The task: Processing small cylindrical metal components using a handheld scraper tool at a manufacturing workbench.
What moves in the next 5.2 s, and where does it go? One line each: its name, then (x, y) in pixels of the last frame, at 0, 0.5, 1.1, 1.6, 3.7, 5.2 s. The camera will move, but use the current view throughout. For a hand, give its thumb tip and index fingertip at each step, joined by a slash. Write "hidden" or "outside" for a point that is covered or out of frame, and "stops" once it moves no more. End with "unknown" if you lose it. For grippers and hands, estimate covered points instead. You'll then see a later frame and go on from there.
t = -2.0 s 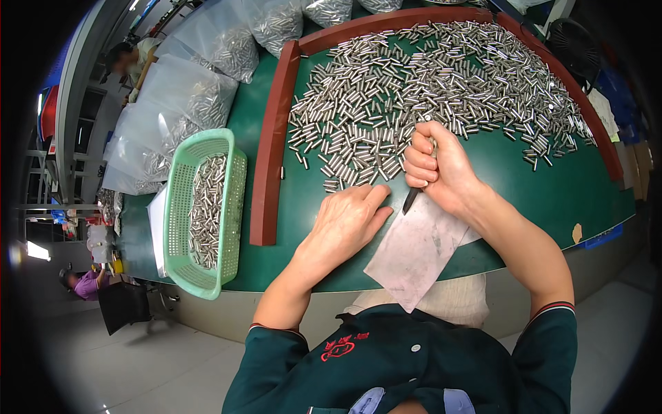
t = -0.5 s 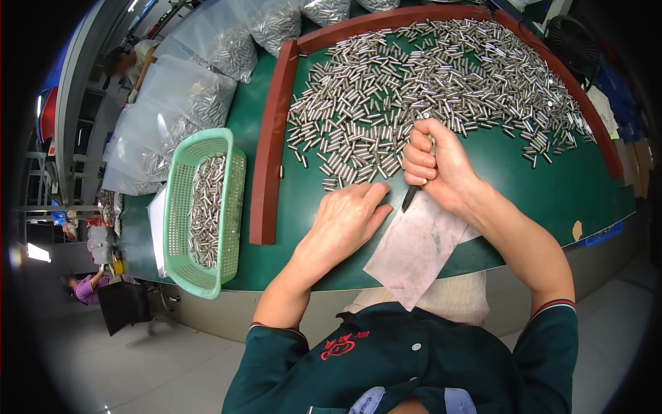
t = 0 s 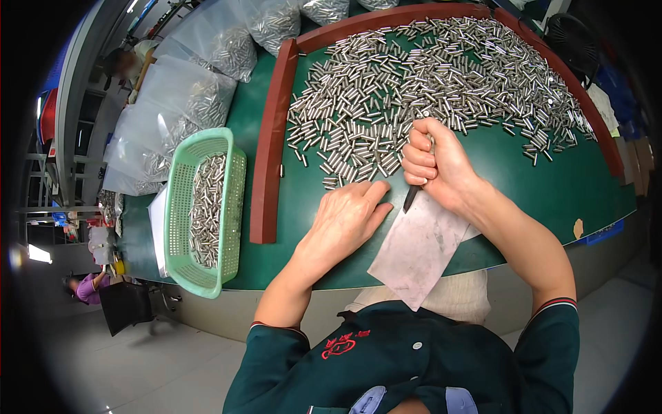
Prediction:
black handheld scraper tool: (413, 193) (413, 192) (414, 192) (416, 185) (412, 181) (421, 182)
small cylindrical metal pin: hidden hidden hidden hidden (381, 179) (412, 218)

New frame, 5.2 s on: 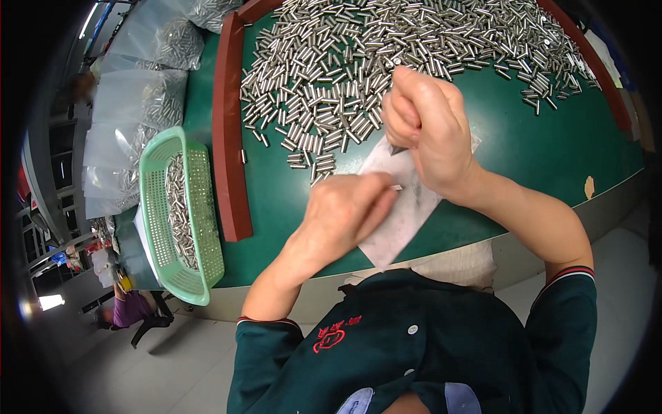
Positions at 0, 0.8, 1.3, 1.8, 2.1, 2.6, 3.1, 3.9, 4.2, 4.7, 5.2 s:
black handheld scraper tool: (398, 148) (400, 155) (398, 156) (396, 158) (393, 159) (383, 163) (387, 163) (384, 161) (387, 159) (390, 159) (393, 159)
small cylindrical metal pin: (396, 187) (382, 161) (381, 161) (382, 161) (382, 161) (382, 159) (355, 149) hidden hidden hidden hidden
left hand: (384, 194)/(383, 187) (372, 169)/(366, 168) (371, 170)/(365, 168) (371, 170)/(366, 169) (372, 169)/(365, 171) (370, 168)/(371, 167) (341, 149)/(354, 150) (364, 138)/(354, 133) (365, 147)/(357, 142) (360, 140)/(353, 145) (355, 146)/(356, 138)

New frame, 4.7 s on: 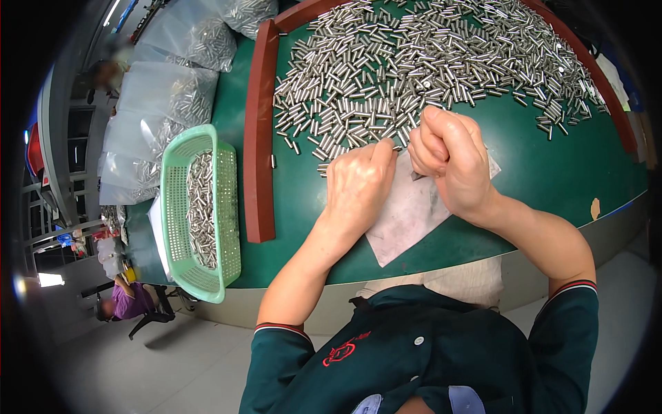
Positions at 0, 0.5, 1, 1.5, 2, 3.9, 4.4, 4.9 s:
small bunch of metal pins: (396, 148) (387, 155) (384, 158) (370, 147) (374, 155) (365, 167) (359, 184) hidden
left hand: (388, 157)/(382, 161) (385, 162)/(386, 154) (382, 163)/(383, 155) (370, 154)/(374, 149) (364, 148)/(387, 150) (352, 149)/(396, 159) (357, 152)/(390, 153) (337, 148)/(362, 156)

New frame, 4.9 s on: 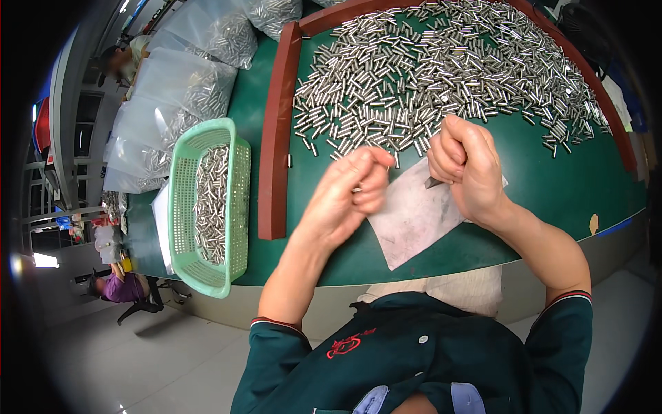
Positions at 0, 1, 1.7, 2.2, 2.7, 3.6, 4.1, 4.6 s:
pair of cylindrical metal pins: hidden hidden (379, 184) (404, 177) (406, 179) (401, 180) (389, 182) hidden
left hand: (360, 151)/(382, 160) (364, 198)/(361, 191) (370, 189)/(371, 185) (402, 184)/(402, 175) (402, 183)/(405, 176) (391, 171)/(407, 173) (378, 163)/(390, 173) (364, 182)/(359, 175)

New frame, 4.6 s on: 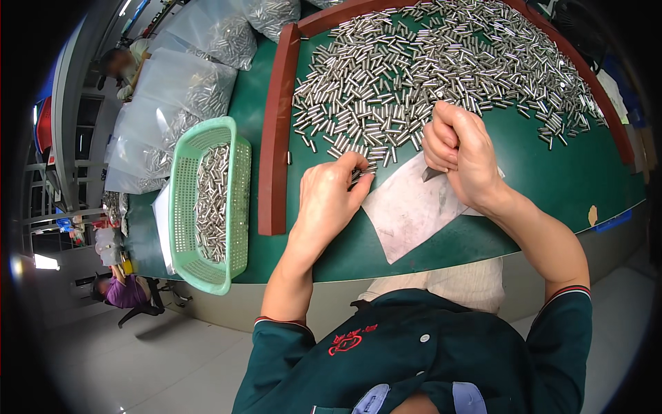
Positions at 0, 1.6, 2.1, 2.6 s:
small cylindrical metal pin: (366, 171) (387, 170) hidden hidden
left hand: (363, 177)/(357, 170) (382, 166)/(400, 164) (374, 169)/(364, 168) (375, 169)/(369, 166)

